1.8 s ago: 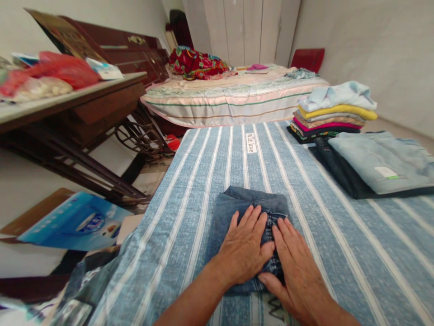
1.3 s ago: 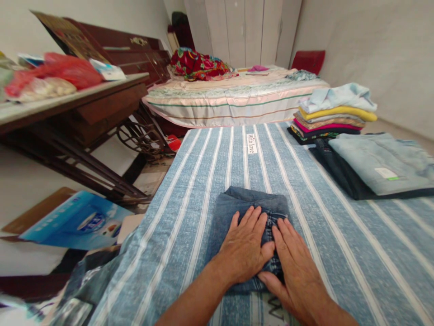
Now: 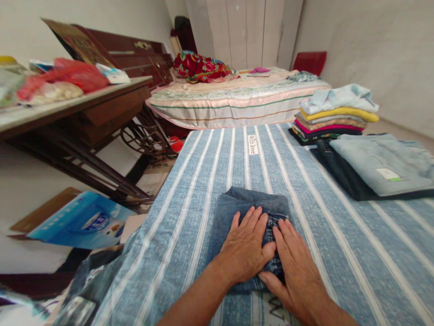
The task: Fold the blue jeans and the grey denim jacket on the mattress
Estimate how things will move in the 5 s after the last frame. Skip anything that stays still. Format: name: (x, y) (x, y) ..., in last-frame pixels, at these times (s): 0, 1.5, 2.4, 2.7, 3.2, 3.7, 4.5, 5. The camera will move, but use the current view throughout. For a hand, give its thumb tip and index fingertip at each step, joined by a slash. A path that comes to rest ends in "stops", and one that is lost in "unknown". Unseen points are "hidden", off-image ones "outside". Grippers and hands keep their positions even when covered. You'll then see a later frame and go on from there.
right hand: (262, 269)/(274, 231) (262, 269)/(273, 232) (274, 270)/(277, 231) (274, 241)/(260, 220) (240, 240)/(242, 214) (240, 242)/(241, 218) (234, 204)/(239, 203) (235, 200)/(238, 201)

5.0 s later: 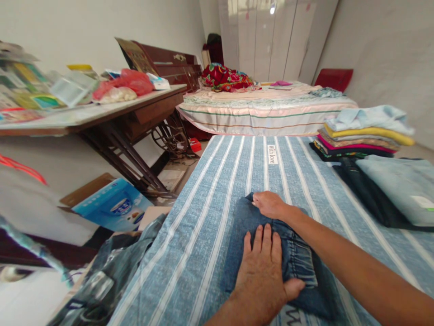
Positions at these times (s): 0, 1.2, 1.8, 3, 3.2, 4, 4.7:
left hand: (306, 285)/(277, 234) (309, 284)/(278, 235) (308, 284)/(281, 232) (264, 205)/(261, 209) (263, 205)/(256, 209) (264, 203)/(254, 207) (274, 205)/(267, 206)
right hand: (254, 203)/(256, 205) (254, 203)/(257, 206) (262, 221)/(255, 220) (255, 249)/(260, 229) stops

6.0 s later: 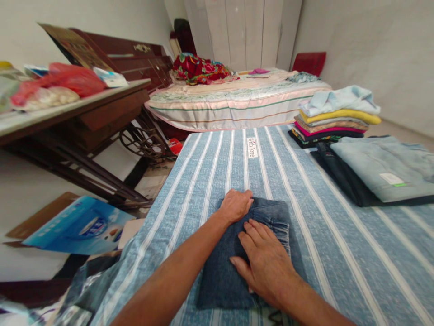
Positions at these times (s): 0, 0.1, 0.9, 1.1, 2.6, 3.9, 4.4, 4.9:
left hand: (252, 200)/(249, 199) (253, 200)/(248, 199) (242, 194)/(239, 196) (241, 193)/(238, 196) (237, 191)/(233, 192) (250, 195)/(246, 186) (250, 194)/(246, 186) (259, 195)/(254, 187)

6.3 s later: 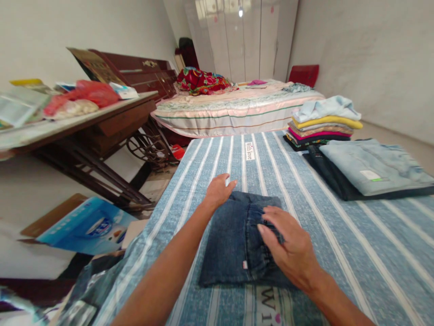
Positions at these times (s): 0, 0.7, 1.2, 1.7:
folded dark blue jeans: (245, 236) (247, 238) (246, 237) (304, 181)
left hand: (234, 183)/(230, 179) (223, 231)/(219, 235) (223, 238)/(221, 227) (277, 186)/(268, 175)
right hand: (264, 229)/(261, 219) (278, 233)/(283, 227) (276, 241)/(281, 219) (329, 194)/(330, 171)

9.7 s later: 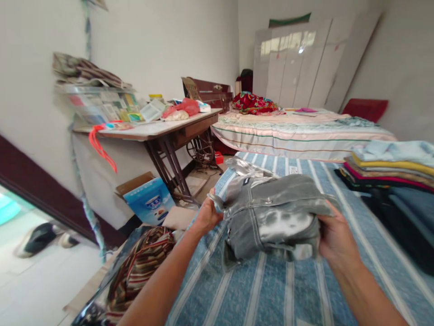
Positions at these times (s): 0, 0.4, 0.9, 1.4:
grey denim jacket: (271, 216) (293, 209) (289, 212) (286, 211)
left hand: (230, 212)/(223, 192) (212, 174)/(224, 167) (238, 187)/(231, 187) (240, 196)/(235, 204)

